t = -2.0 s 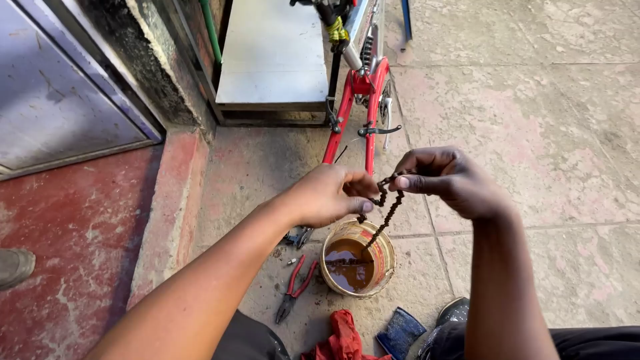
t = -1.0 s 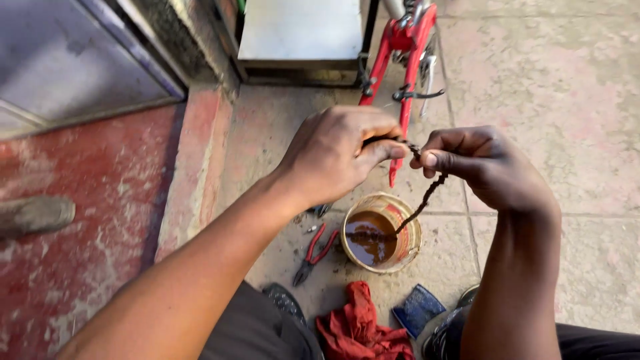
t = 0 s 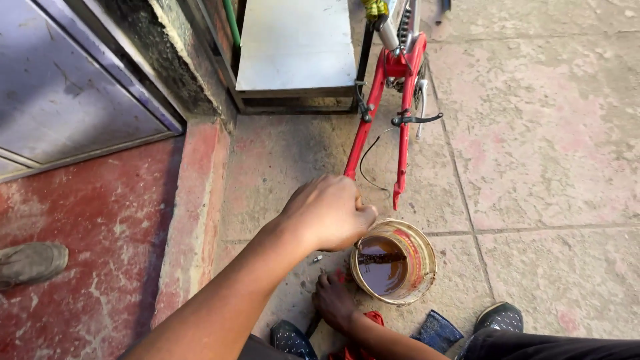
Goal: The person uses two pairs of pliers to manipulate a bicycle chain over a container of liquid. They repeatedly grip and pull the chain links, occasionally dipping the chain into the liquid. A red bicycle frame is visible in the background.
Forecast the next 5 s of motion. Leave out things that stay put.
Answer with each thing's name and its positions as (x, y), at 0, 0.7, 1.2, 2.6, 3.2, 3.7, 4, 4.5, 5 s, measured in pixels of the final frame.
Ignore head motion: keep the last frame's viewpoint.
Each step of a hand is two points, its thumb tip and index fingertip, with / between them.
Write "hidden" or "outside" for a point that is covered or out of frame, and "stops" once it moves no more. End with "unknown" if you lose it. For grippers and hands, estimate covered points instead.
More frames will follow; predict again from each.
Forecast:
rusty bicycle chain: (378, 256) (463, 228) (509, 236) (514, 258) (522, 243) (518, 261) (515, 258) (505, 253) (497, 249)
large red-handled combination pliers: (316, 320) (504, 339) (595, 320) (570, 325) (604, 336) (555, 323) (571, 332) (568, 316) (532, 319)
left hand: (365, 212)/(339, 238) (431, 201)/(449, 215) (474, 252)/(485, 261) (498, 258)/(490, 294) (508, 249)/(499, 282) (495, 262)/(492, 298) (505, 258)/(495, 289) (485, 255)/(479, 290) (485, 252)/(476, 280)
right hand: (319, 301)/(323, 295) (497, 357)/(459, 341) (574, 325)/(543, 358) outside/(498, 344) (607, 354)/outside (534, 357)/(505, 341) (574, 354)/outside (578, 339)/(525, 347) (529, 355)/(496, 335)

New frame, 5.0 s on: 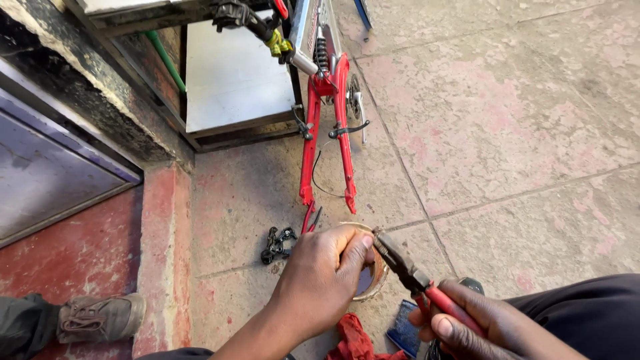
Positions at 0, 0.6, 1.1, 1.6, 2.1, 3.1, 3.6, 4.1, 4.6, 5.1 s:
rusty bicycle chain: (376, 233) (376, 241) (382, 231) (381, 236) (372, 227) (397, 250) (416, 246) (409, 245) (382, 244) (383, 238)
large red-handled combination pliers: (423, 288) (422, 286) (425, 275) (425, 265) (424, 274) (430, 300) (444, 299) (448, 298) (427, 286) (428, 287)
left hand: (365, 238)/(366, 264) (367, 258)/(364, 277) (372, 253)/(369, 257) (360, 232)/(362, 253) (357, 229)/(352, 234) (390, 259)/(379, 262) (387, 259)/(380, 259) (399, 258)/(399, 253) (366, 237)/(374, 223) (377, 243)/(374, 227)
right hand: (440, 322)/(419, 312) (451, 308)/(421, 303) (446, 301)/(419, 295) (462, 288)/(422, 269) (443, 307)/(419, 293) (446, 325)/(421, 326) (445, 331)/(449, 332) (468, 323)/(438, 332) (473, 329)/(431, 293) (477, 323)/(435, 294)

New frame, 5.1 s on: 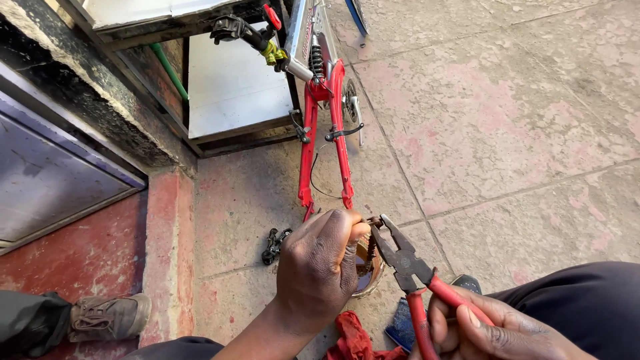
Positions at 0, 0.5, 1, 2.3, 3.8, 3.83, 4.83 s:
rusty bicycle chain: (372, 238) (374, 239) (395, 229) (349, 277) (374, 269) (374, 269) (378, 281)
large red-handled combination pliers: (421, 286) (424, 296) (423, 289) (448, 304) hidden hidden (426, 310)
left hand: (367, 243)/(362, 227) (364, 236)/(364, 232) (360, 232)/(356, 240) (373, 240)/(403, 232) (385, 249)/(386, 239) (384, 250)/(386, 239) (377, 270)/(381, 259)
right hand: (469, 320)/(428, 293) (467, 329)/(432, 304) (433, 329)/(421, 311) (487, 333)/(455, 306) unknown

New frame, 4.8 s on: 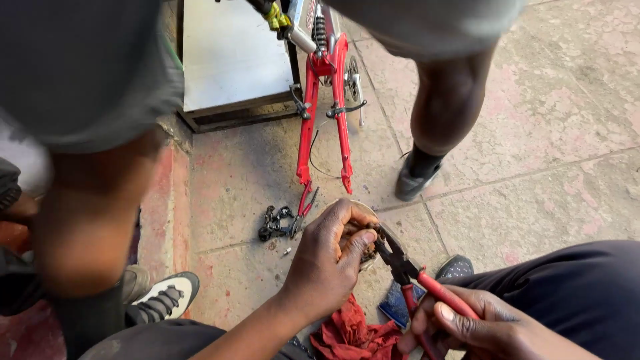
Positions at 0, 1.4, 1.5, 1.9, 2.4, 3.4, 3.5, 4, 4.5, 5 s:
rusty bicycle chain: (368, 248) (375, 239) (377, 239) (374, 235) (367, 266) (356, 263) (353, 260) (359, 252) (366, 248) (362, 238)
large red-handled combination pliers: (414, 280) (418, 287) (421, 287) (423, 281) (418, 307) (408, 326) (418, 318) (417, 305) (426, 301) (422, 314)
left hand: (368, 238)/(372, 227) (366, 242)/(372, 237) (369, 245)/(373, 237) (369, 244)/(373, 237) (360, 274)/(362, 267) (342, 275)/(353, 268) (337, 275)/(350, 263) (345, 261)/(353, 257) (350, 255)/(360, 257) (352, 250)/(361, 246)
right hand: (441, 310)/(420, 327) (449, 317)/(434, 335) (444, 318)/(427, 326) (443, 314)/(419, 312) (430, 342)/(440, 344) outside (434, 355)/outside (445, 341)/(416, 354) (461, 337)/(438, 359) outside

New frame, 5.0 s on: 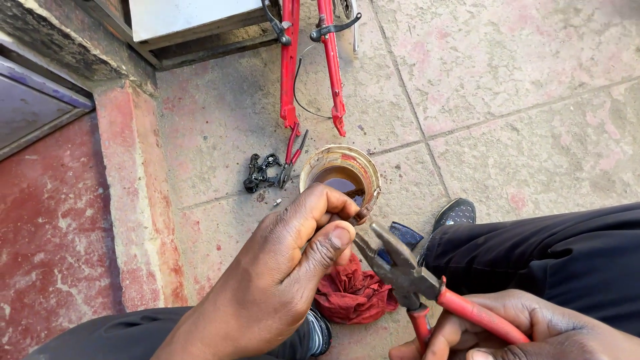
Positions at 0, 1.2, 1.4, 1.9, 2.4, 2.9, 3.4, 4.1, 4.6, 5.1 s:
rusty bicycle chain: (359, 214) (348, 189) (356, 215) (357, 222) (353, 230) (356, 219) (353, 217) (356, 216) (343, 204) (337, 205)
large red-handled combination pliers: (428, 298) (418, 289) (422, 285) (419, 282) (405, 291) (405, 282) (408, 275) (404, 278) (398, 283) (388, 288)
left hand: (345, 232)/(357, 223) (351, 224)/(353, 234) (351, 231)/(356, 231) (327, 248)/(339, 230) (328, 248)/(331, 239) (333, 243)/(328, 242) (338, 233)/(332, 233) (343, 235)/(333, 234) (336, 257)/(334, 255) (345, 258)/(340, 256)
right hand: (482, 357)/outside (455, 327)/(416, 326) (470, 335)/(418, 309) (453, 345)/(414, 317) outside/(405, 317) (433, 345)/(392, 315) (423, 315)/(406, 304) (433, 319)/(401, 321) (430, 310)/(403, 331) (421, 319)/(390, 323)

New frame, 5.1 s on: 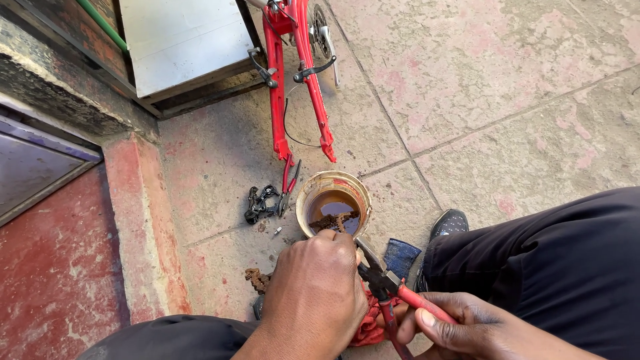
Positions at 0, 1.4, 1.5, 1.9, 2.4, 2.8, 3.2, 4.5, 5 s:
rusty bicycle chain: (335, 223) (350, 215) (353, 216) (352, 199) (346, 194) (357, 201) (354, 198) (358, 217) (351, 188)
large red-handled combination pliers: (393, 294) (333, 171) (338, 181) (348, 164) (346, 158) (337, 173) (336, 166) (342, 162) (353, 135)
left hand: (348, 269)/(344, 268) (322, 204)/(339, 217) (326, 210)/(337, 224) (322, 208)/(323, 219) (318, 205)/(331, 210) (336, 209)/(352, 210) (333, 203)/(345, 214) (337, 219)/(350, 230) (253, 146)/(255, 153)
right hand: (426, 318)/(400, 328) (350, 211)/(354, 212) (354, 216)/(367, 223) (364, 202)/(366, 204) (366, 204)/(361, 197) (364, 214)/(359, 210) (360, 204)/(367, 207) (372, 204)/(351, 202) (376, 176)/(379, 187)

